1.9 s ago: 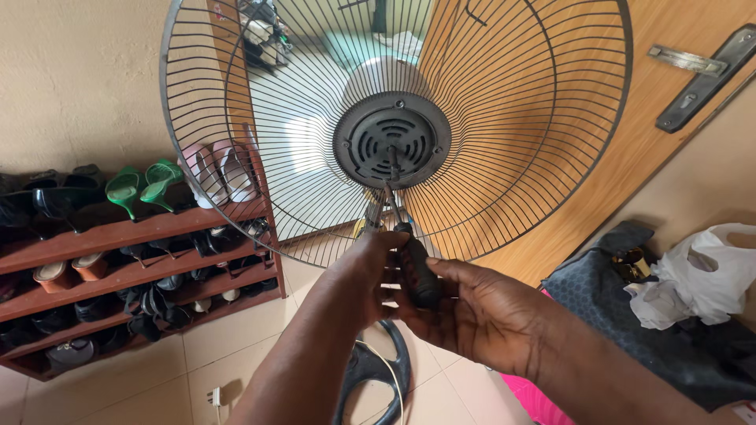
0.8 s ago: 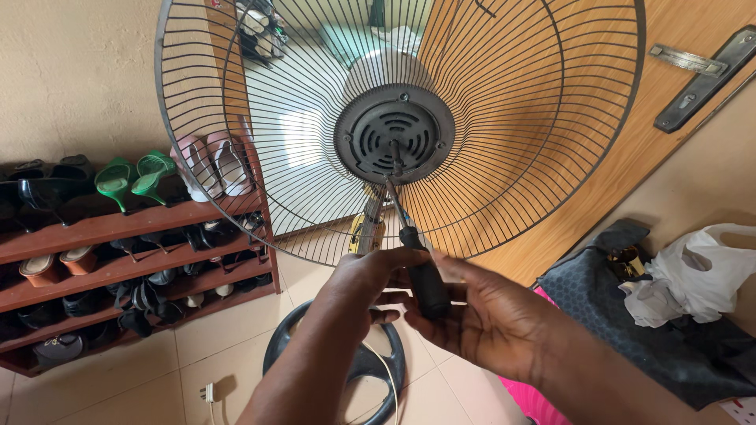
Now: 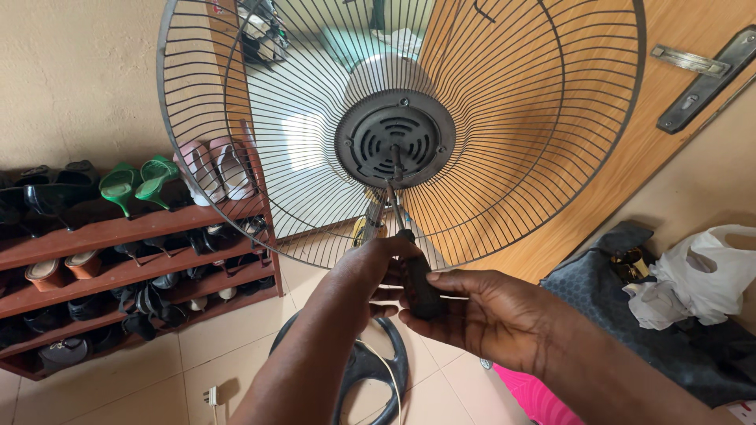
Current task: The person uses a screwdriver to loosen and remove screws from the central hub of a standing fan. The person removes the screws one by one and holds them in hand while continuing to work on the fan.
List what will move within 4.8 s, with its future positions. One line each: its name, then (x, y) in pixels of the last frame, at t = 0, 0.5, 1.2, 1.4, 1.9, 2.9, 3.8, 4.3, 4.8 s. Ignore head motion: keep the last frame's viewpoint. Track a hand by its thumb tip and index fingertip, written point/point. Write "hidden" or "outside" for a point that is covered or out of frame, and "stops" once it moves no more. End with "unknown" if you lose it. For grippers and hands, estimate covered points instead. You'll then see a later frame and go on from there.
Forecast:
left hand: (412, 245)/(416, 264) (418, 241)/(418, 264) (406, 246)/(412, 263) (427, 252)/(412, 278) (408, 242)/(413, 246) (413, 237)/(411, 268) (409, 247)/(411, 260) (419, 241)/(416, 250) (420, 243)/(413, 256)
right hand: (432, 276)/(415, 284) (435, 262)/(403, 300) (438, 264)/(414, 285) (428, 272)/(419, 286) (445, 250)/(412, 301) (427, 282)/(416, 292) (433, 275)/(417, 290) (442, 264)/(424, 281) (424, 280)/(413, 296)

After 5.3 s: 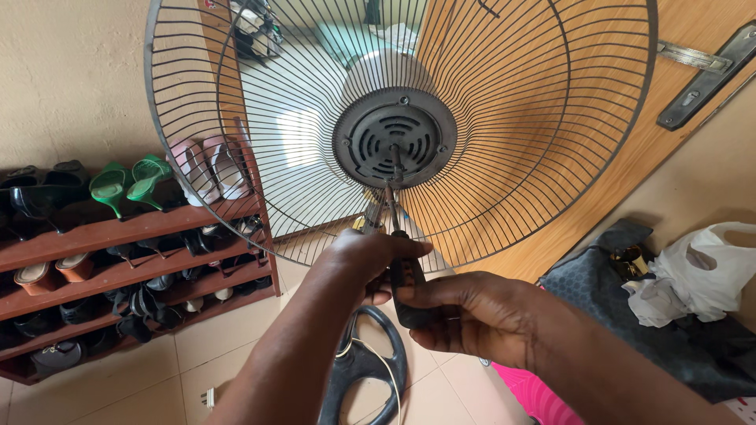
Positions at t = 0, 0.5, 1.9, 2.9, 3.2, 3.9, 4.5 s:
black and red screwdriver: (405, 264) (408, 263) (413, 259) (414, 254) (421, 255) (418, 262) (412, 259)
left hand: (427, 246)/(405, 264) (423, 242)/(411, 258) (431, 236)/(414, 251) (416, 234)/(417, 249) (434, 236)/(423, 247) (432, 243)/(421, 252) (433, 238)/(425, 246)
right hand: (411, 289)/(406, 299) (422, 286)/(416, 296) (426, 283)/(420, 295) (443, 258)/(425, 279) (436, 270)/(429, 281) (427, 282)/(414, 292) (424, 273)/(416, 286)

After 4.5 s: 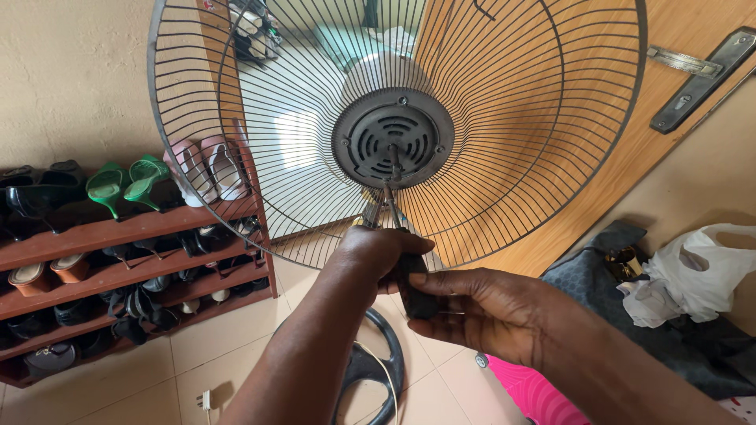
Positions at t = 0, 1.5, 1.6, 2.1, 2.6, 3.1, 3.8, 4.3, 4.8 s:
black and red screwdriver: (409, 261) (405, 263) (409, 263) (406, 261) (410, 265) (428, 269) (432, 263) (424, 268) (426, 270)
left hand: (430, 240)/(422, 248) (407, 239)/(404, 246) (407, 238)/(407, 246) (409, 238)/(407, 250) (339, 223)/(370, 225) (362, 207)/(395, 213) stops
right hand: (420, 275)/(413, 288) (429, 281)/(412, 299) (428, 285)/(407, 299) (428, 271)/(411, 288) (421, 285)/(413, 295) (421, 287)/(423, 301) (434, 273)/(428, 289) (447, 283)/(431, 296) (430, 291)/(425, 304)

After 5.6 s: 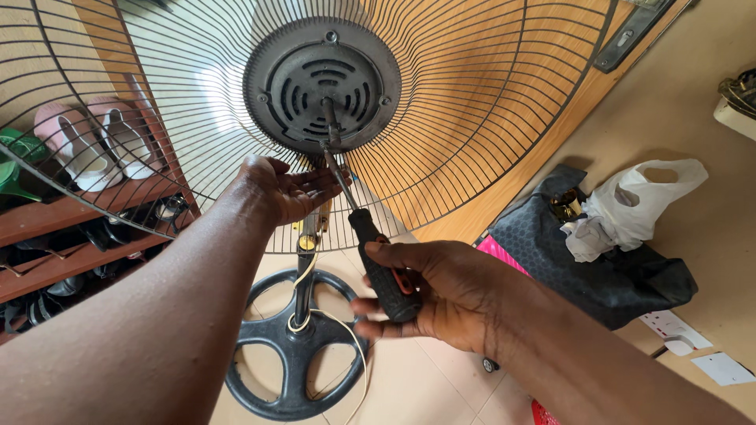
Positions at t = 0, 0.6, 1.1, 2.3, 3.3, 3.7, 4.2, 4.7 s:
black and red screwdriver: (366, 231) (366, 231) (373, 227) (372, 227) (378, 220) stops
left hand: (289, 170)/(329, 174) (290, 169)/(330, 172) (289, 172)/(329, 173) (292, 170)/(332, 171) (295, 161)/(336, 159) (294, 157)/(327, 153) (294, 156)/(332, 153) (293, 156)/(335, 152)
right hand: (379, 243)/(378, 266) (379, 244)/(374, 265) (373, 202)/(364, 248) (374, 239)/(376, 254) (389, 202)/(380, 237) (387, 198)/(376, 231) stops

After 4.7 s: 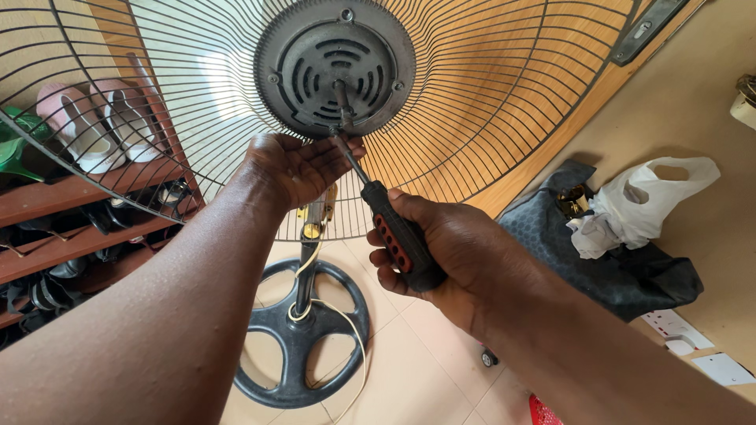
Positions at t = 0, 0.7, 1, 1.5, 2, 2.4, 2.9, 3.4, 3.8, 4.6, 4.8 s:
black and red screwdriver: (383, 208) (374, 205) (371, 214) (367, 208) (391, 205) (374, 207) (381, 207) stops
right hand: (398, 186)/(383, 218) (375, 196)/(376, 218) (359, 223)/(369, 236) (364, 208)/(357, 227) (418, 195)/(399, 225) (372, 208)/(373, 237) (396, 188)/(385, 231) (368, 210)/(386, 236) (402, 196)/(380, 220) (397, 192)/(380, 220) (392, 195)/(384, 228)

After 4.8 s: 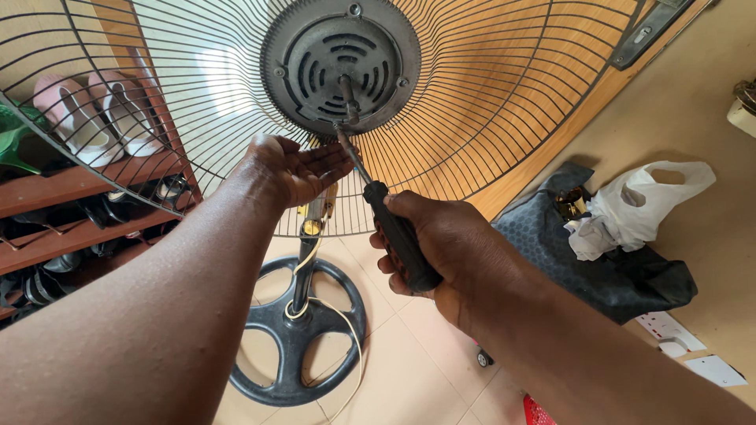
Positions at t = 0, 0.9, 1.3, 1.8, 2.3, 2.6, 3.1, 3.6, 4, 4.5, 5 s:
black and red screwdriver: (383, 204) (377, 204) (375, 204) (368, 210) (379, 208) (369, 210) (369, 210) (355, 213) (355, 210) (371, 211) (366, 212)
left hand: (299, 150)/(337, 150) (298, 150)/(338, 152) (307, 140)/(339, 144) (302, 146)/(340, 147) (343, 140)/(349, 158) (344, 136)/(349, 143) (336, 139)/(348, 145) (340, 147)/(346, 152) (339, 141)/(349, 152) (297, 143)/(336, 142) (292, 143)/(332, 142)
right hand: (392, 196)/(384, 229) (382, 196)/(381, 217) (355, 208)/(372, 226) (362, 220)/(363, 228) (364, 231)/(369, 239) (364, 201)/(368, 225) (383, 228)/(373, 240) (356, 227)/(359, 249) (353, 233)/(358, 247) (365, 224)/(372, 250) (372, 220)/(375, 237)

